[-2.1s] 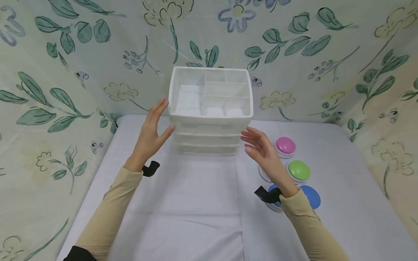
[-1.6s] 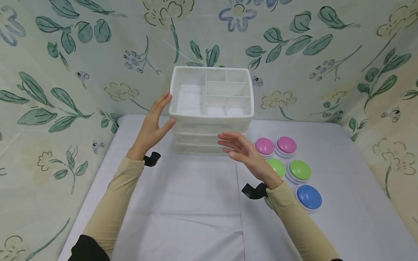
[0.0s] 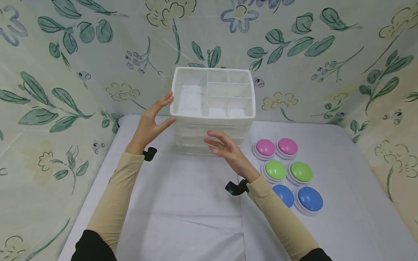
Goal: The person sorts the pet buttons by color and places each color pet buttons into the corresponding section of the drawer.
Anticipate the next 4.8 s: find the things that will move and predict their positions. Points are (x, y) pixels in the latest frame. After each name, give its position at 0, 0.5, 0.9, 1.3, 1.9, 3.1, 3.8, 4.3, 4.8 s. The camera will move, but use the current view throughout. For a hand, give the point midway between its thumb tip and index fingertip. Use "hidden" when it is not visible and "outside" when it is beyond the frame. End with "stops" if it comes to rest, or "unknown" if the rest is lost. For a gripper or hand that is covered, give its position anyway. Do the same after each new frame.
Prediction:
clear plastic drawer: (212, 130) (212, 135) (212, 140) (212, 143) (211, 147) stops
right hand: (214, 142) (214, 153) (214, 163) (215, 171) (216, 180) (259, 175) (302, 178) (302, 188) (295, 195)

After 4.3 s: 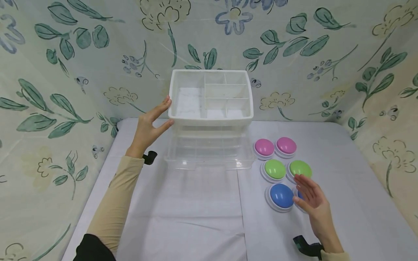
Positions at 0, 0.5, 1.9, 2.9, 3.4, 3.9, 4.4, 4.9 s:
blue pet button: (281, 197) (281, 197) (280, 197) (289, 181) (285, 162) (282, 152) (258, 143) (230, 139)
right hand: (301, 187) (294, 193) (285, 197) (294, 179) (292, 161) (288, 152) (264, 143) (235, 138)

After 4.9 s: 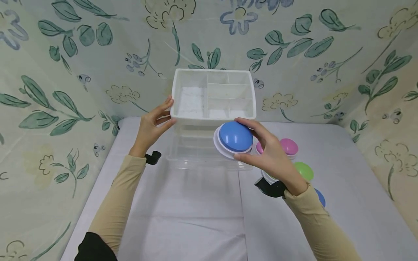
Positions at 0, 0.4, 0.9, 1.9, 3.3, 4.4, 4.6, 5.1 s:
blue pet button: (234, 139) (215, 136) (195, 138) (189, 143) (192, 149) stops
right hand: (238, 139) (217, 135) (198, 137) (191, 140) (251, 139) (308, 166) (313, 171) (320, 185)

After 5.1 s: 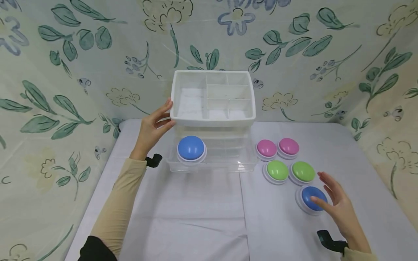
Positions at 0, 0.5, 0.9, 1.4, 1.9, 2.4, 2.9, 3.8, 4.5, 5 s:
blue pet button: (313, 199) (313, 199) (313, 199) (313, 199) (313, 199) (315, 190) (311, 176) (294, 154) (270, 142) (252, 138)
right hand: (321, 184) (320, 191) (318, 193) (317, 195) (318, 196) (321, 185) (317, 172) (300, 152) (276, 140) (257, 134)

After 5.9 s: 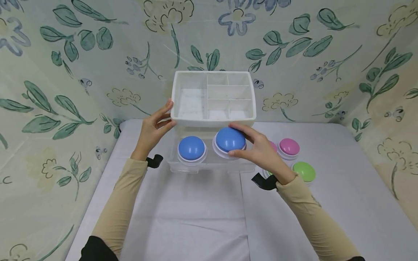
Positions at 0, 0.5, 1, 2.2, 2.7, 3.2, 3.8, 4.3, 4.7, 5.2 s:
clear plastic drawer: (212, 153) (212, 153) (212, 153) (212, 153) (212, 153) (212, 153) (211, 151) (211, 146) (211, 143) (211, 139)
blue pet button: (229, 142) (228, 143) (228, 144) (223, 148) stops
right hand: (232, 139) (231, 140) (230, 142) (234, 149) (223, 178) (219, 186) (219, 178) (216, 171) (215, 164) (215, 151)

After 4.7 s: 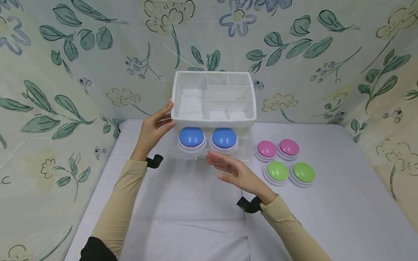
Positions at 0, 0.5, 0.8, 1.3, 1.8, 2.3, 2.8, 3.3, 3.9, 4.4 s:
clear plastic drawer: (212, 144) (212, 139) (212, 136) stops
right hand: (216, 164) (215, 152) (215, 146) (215, 140) (216, 142) (216, 152) (214, 155) (214, 152) (215, 155) (215, 161)

